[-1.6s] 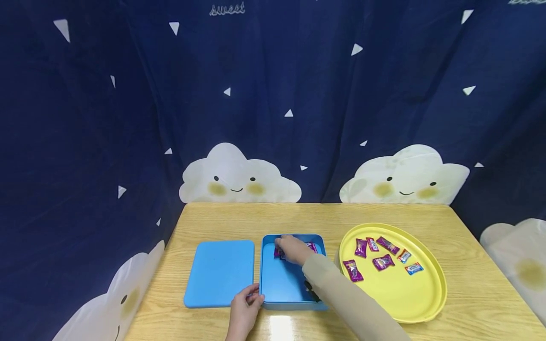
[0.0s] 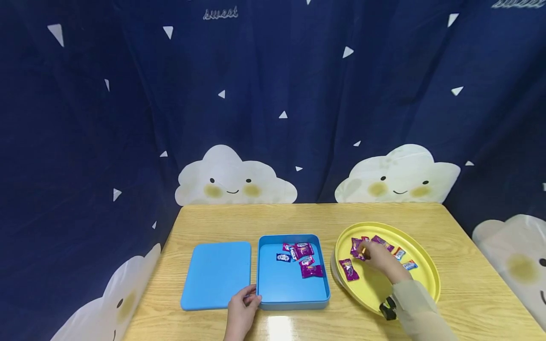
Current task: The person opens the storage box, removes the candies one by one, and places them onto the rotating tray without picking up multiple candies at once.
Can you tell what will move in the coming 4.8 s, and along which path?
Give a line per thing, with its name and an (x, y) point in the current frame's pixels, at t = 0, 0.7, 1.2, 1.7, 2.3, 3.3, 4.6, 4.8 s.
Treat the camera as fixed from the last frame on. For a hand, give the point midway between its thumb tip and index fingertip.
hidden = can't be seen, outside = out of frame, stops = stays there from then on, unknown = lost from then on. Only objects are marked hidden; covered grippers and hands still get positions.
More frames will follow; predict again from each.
large purple candy: (359, 255) (361, 266) (361, 268) (366, 270) stops
dark blue and white candy: (283, 258) (283, 258) (283, 258) (283, 258) (283, 258) (283, 258) (280, 251) (285, 246)
right hand: (364, 258) (367, 268) (365, 268) (343, 236) (298, 236) (277, 254) (281, 251) (285, 246)

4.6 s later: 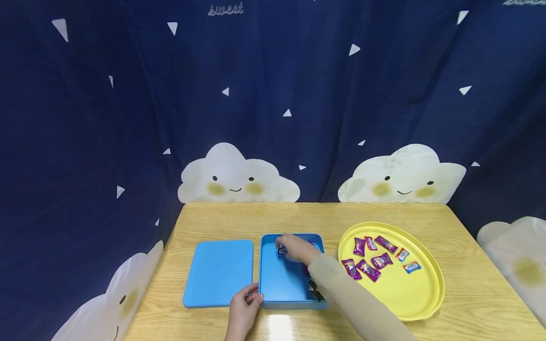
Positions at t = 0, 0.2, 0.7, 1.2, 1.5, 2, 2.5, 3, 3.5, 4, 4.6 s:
dark blue and white candy: (282, 250) (288, 245) (324, 233) (372, 233) (392, 249) (399, 268) (398, 269) (400, 271) (404, 274) stops
right hand: (283, 251) (287, 245) (322, 233) (370, 233) (391, 249) (405, 268) (404, 269) (405, 269) (391, 244) (357, 229) (311, 241)

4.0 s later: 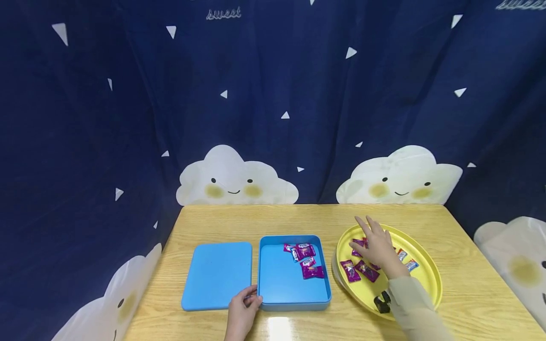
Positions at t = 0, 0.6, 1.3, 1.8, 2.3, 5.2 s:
large purple candy: (313, 272) (313, 272) hidden hidden hidden (398, 282)
right hand: (355, 230) (310, 242) (301, 262) (301, 265) (302, 265) (388, 270)

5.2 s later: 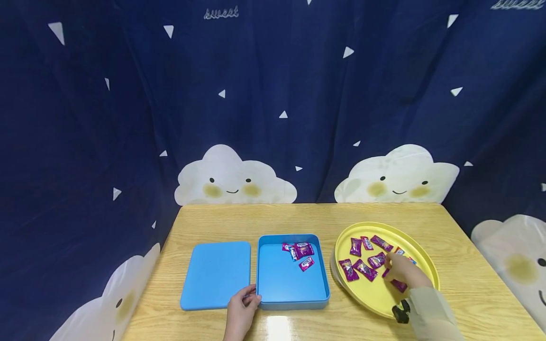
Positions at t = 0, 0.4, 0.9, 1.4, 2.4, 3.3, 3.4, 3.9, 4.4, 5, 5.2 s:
large purple candy: (304, 250) (304, 250) (304, 250) (304, 250) hidden (295, 246) (297, 244) (327, 242) (367, 256) (384, 281) (383, 285)
right hand: (386, 268) (358, 237) (316, 234) (297, 246) (298, 253) (297, 248) (298, 246) (326, 243) (365, 261) (383, 286) (385, 289)

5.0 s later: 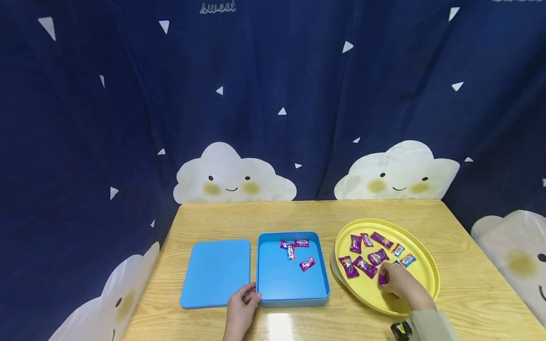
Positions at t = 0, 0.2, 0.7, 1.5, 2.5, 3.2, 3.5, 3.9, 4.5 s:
large purple candy: (384, 278) (384, 282) (384, 284) hidden (391, 289) stops
right hand: (383, 283) (385, 286) (384, 286) (343, 242) (298, 248) (300, 257) (301, 259) stops

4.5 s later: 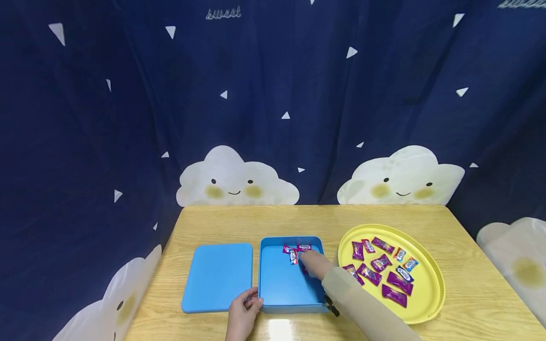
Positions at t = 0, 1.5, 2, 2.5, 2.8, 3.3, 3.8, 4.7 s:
right hand: (305, 267) (352, 258) (351, 258) (349, 249) (342, 238) (317, 230) (293, 246) (292, 256)

